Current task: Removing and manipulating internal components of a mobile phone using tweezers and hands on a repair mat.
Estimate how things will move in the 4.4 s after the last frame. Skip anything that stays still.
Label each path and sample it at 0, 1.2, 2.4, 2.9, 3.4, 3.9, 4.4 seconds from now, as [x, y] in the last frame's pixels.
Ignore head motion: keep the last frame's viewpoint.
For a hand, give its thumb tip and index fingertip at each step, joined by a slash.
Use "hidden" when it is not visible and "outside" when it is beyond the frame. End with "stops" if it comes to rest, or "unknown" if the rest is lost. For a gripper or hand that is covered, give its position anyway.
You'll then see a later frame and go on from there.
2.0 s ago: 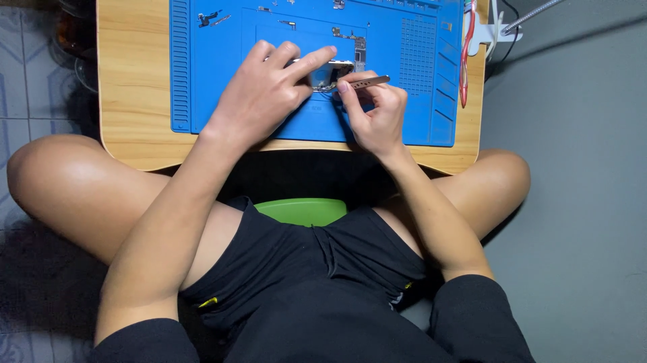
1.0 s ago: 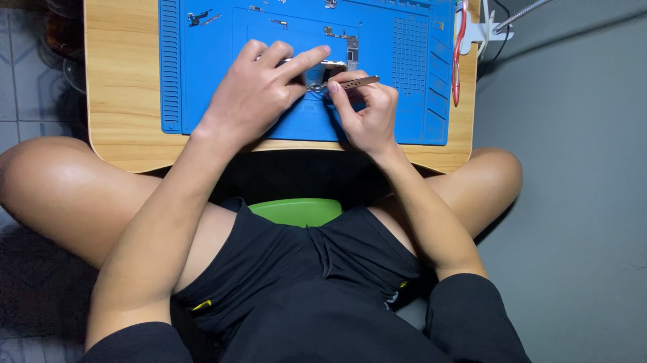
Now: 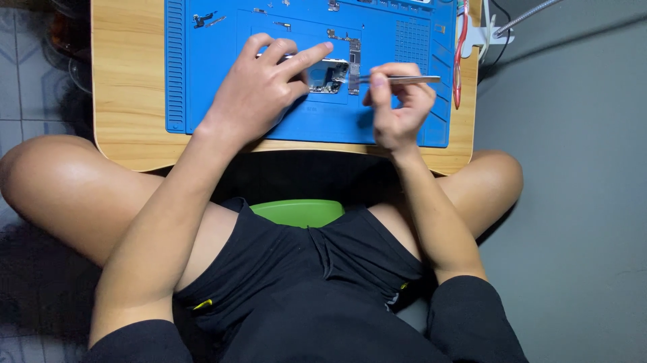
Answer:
metal tweezers: [392, 80] [430, 45] hidden [423, 49] stops
left hand: [305, 77]/[297, 91] [301, 89]/[311, 89] [306, 74]/[300, 85] [305, 78]/[304, 88] [306, 77]/[300, 88] [304, 77]/[298, 86] [296, 70]/[290, 86]
right hand: [380, 72]/[374, 74] [429, 46]/[432, 28] outside unknown

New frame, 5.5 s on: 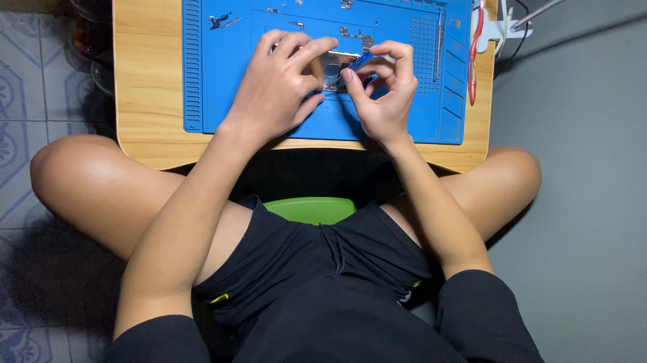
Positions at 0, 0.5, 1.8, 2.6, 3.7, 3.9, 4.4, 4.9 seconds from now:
blue plastic pry tool: [358, 63] [357, 62] [356, 63] [352, 64] [348, 67] [346, 65] [340, 52] hidden
left hand: [323, 93]/[315, 85] [325, 88]/[317, 87] [327, 87]/[318, 89] [314, 85]/[314, 90] [313, 85]/[312, 90] [312, 86]/[312, 89] [316, 76]/[313, 84] [314, 75]/[314, 86]
right hand: [345, 70]/[372, 55] [344, 70]/[371, 55] [342, 71]/[369, 56] [341, 72]/[363, 58] [337, 73]/[358, 61] [335, 71]/[352, 58] [333, 53]/[346, 51] [336, 43]/[341, 42]

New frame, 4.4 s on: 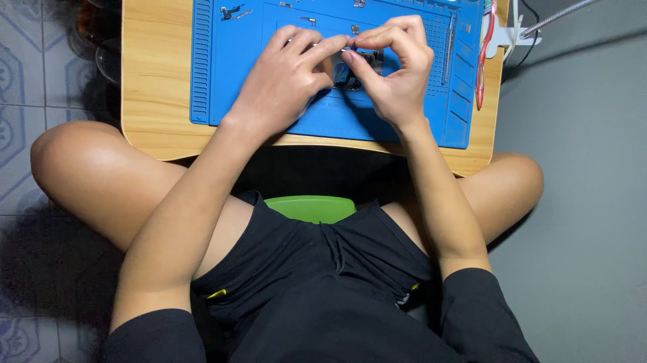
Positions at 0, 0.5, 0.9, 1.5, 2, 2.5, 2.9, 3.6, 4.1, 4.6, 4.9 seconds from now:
right hand: [345, 49]/[360, 48] [349, 39]/[355, 39] [348, 36]/[352, 36] [347, 36]/[349, 38] [347, 37]/[350, 32] [348, 37]/[354, 35] stops

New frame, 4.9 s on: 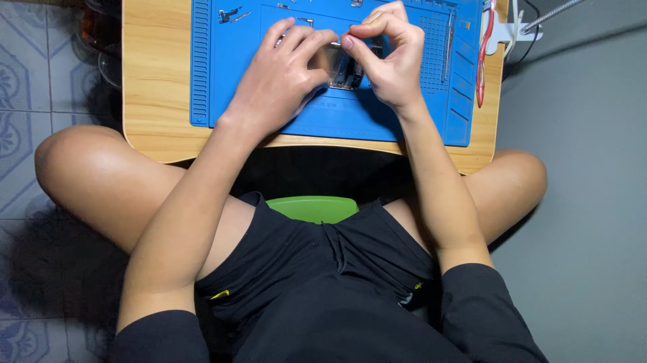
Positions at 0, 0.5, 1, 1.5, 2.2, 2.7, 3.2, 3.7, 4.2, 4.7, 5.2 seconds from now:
silver phone housing: [320, 63] [320, 62] [322, 61] [321, 59] [321, 59] [313, 57] [317, 57] [336, 77] [329, 73] stops
blue plastic pry tool: hidden hidden hidden hidden hidden [392, 66] [397, 71] [401, 77] [391, 43] [413, 45] hidden
left hand: [315, 70]/[323, 81] [317, 70]/[324, 83] [318, 81]/[327, 79] [323, 78]/[347, 68] [324, 78]/[345, 73] [323, 78]/[324, 35] [315, 72]/[290, 34] [310, 77]/[293, 4] [304, 96]/[296, 44] [302, 96]/[287, 62] [299, 94]/[288, 62]
right hand: [344, 36]/[353, 36] [336, 35]/[353, 38] [405, 29]/[388, 11] [363, 71]/[365, 75] [363, 73]/[367, 79] [366, 55]/[362, 61] [334, 90]/[337, 88] [373, 66]/[365, 68] [356, 53]/[354, 52] [398, 33]/[391, 16] outside

